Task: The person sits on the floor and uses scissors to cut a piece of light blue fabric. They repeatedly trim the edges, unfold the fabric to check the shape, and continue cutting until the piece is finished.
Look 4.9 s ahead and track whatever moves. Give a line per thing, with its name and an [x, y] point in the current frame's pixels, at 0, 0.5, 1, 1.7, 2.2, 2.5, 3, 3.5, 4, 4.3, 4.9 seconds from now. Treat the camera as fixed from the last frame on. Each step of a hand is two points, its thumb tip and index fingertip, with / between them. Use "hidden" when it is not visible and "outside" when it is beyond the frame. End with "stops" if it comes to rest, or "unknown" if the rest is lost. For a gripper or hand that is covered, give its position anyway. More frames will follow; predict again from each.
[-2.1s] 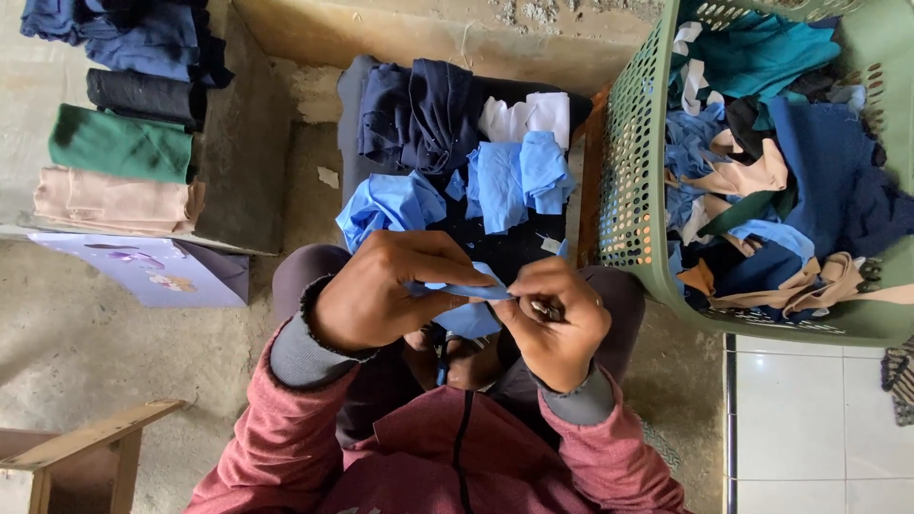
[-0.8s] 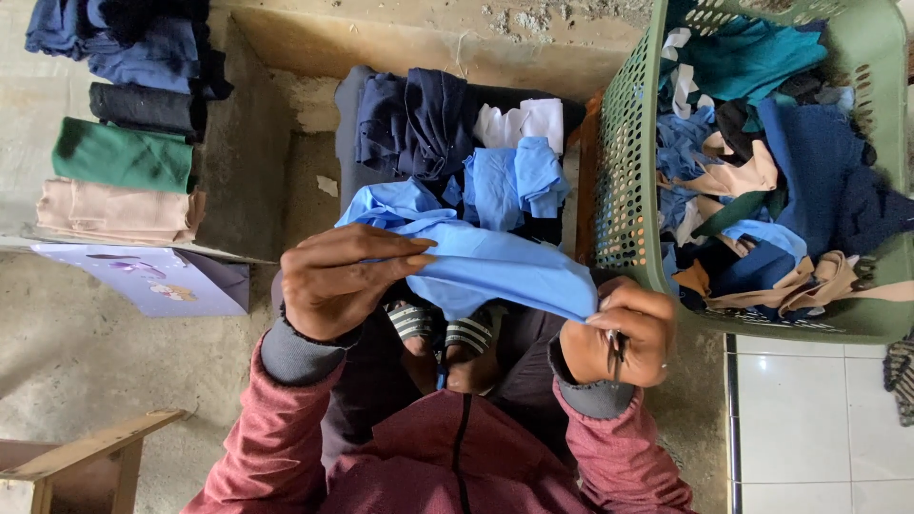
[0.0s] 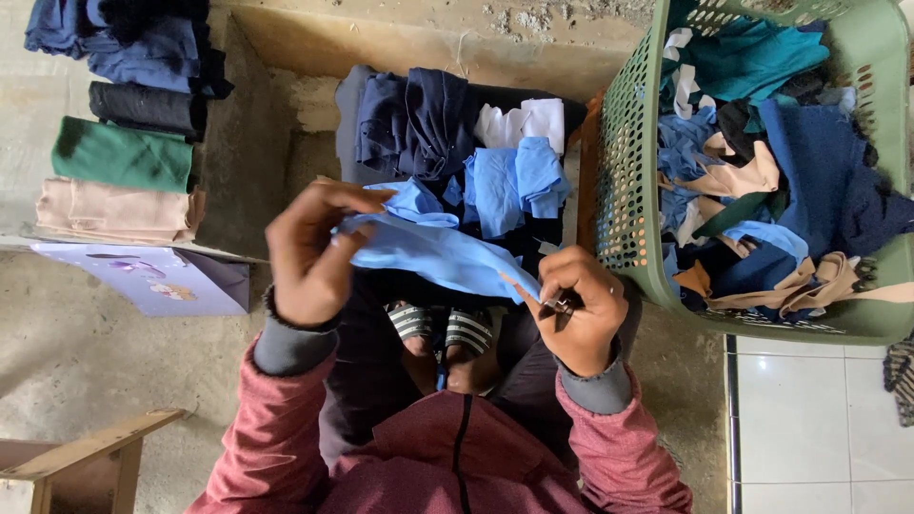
light blue fabric piece: [436, 250] [443, 244] [459, 241] [443, 261] [444, 262] [459, 261] [460, 257] [435, 242] [465, 252] [474, 255] [467, 246]
small metal scissors: [558, 304] [528, 336] [543, 350] [543, 315] [523, 305] [546, 292] [517, 276] [586, 249] [625, 272] [618, 281] [582, 301]
left hand: [370, 225]/[378, 216] [461, 265]/[473, 274] [492, 294]/[495, 286] [434, 244]/[435, 247] [472, 254]/[474, 252] [441, 240]/[464, 234] [443, 225]/[471, 218] [353, 207]/[371, 197] [417, 253]/[398, 255] [417, 274]/[429, 238] [522, 308]/[518, 287]
right hand: [520, 262]/[539, 300] [512, 322]/[512, 302] [526, 294]/[508, 297] [486, 302]/[495, 297] [466, 280]/[480, 277] [504, 262]/[498, 265] [497, 254]/[489, 254] [556, 225]/[556, 214] [583, 230]/[591, 232] [577, 250]/[598, 259] [546, 243]/[564, 285]

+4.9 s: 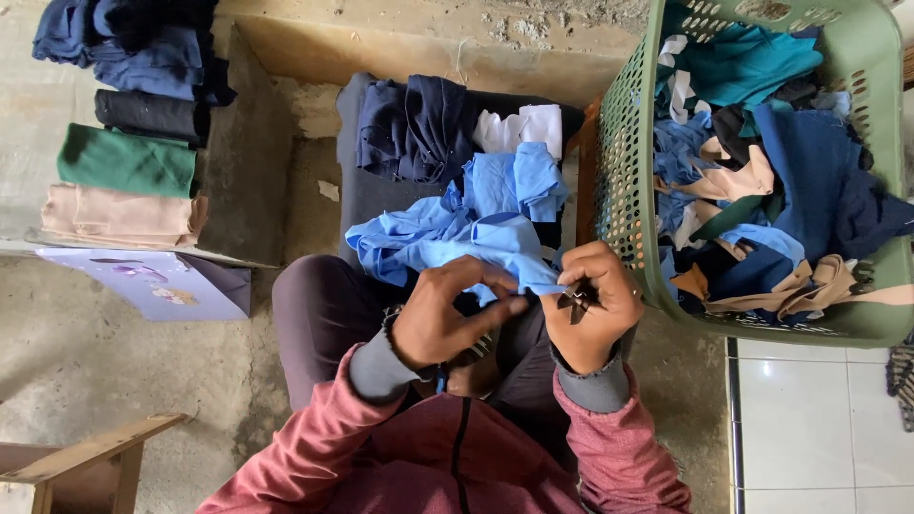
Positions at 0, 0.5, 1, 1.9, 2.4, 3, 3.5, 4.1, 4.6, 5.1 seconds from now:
light blue fabric piece: [464, 246] [464, 241] [482, 249] [438, 237] [490, 255] [492, 276] [494, 264] [497, 266] [497, 261] [495, 258]
small metal scissors: [577, 298] [587, 284] [580, 279] [639, 270] [636, 262] [598, 267] [590, 274] [560, 274] [571, 283] [582, 311]
left hand: [518, 306]/[515, 287] [528, 327]/[507, 271] [454, 242]/[456, 239] [253, 118]/[253, 119] [427, 249]/[419, 236] [497, 271]/[499, 259] [480, 248]/[487, 238] [480, 244]/[492, 234] [470, 247]/[483, 242] [452, 241]/[466, 247]
right hand: [541, 242]/[559, 283] [541, 240]/[570, 274] [561, 237]/[570, 262] [575, 262]/[593, 258] [585, 232]/[593, 229] [542, 259]/[551, 237] [555, 255]/[550, 251] [534, 245]/[528, 253] [552, 246]/[539, 243] [560, 257]/[545, 258]

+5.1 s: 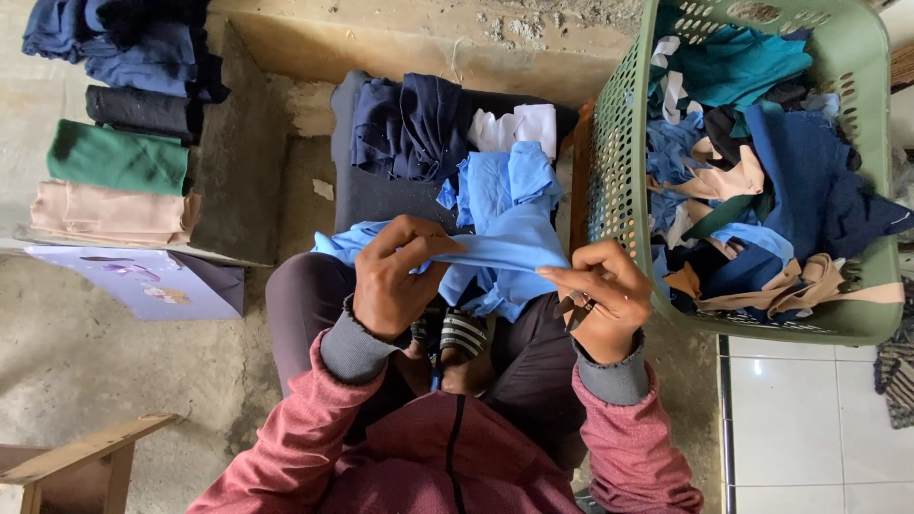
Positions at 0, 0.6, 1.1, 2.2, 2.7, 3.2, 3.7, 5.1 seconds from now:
light blue fabric piece: [493, 257] [486, 261] [486, 267] [471, 275] [468, 266] [466, 264] [469, 273] [471, 266]
small metal scissors: [578, 310] [604, 308] [598, 292] [587, 283] [587, 284] [549, 297] [537, 302] [522, 315]
left hand: [450, 240]/[464, 245] [440, 267]/[465, 287] [470, 267]/[463, 268] [449, 294]/[449, 280] [432, 261]/[433, 250] [453, 273]/[463, 267] [468, 272]/[479, 264] [481, 294]/[481, 285]
right hand: [557, 256]/[542, 257] [557, 255]/[540, 277] [545, 271]/[549, 272] [542, 269]/[554, 268] [561, 254]/[551, 250] [510, 301]/[511, 263] [505, 275]/[499, 268] [505, 282]/[499, 279]

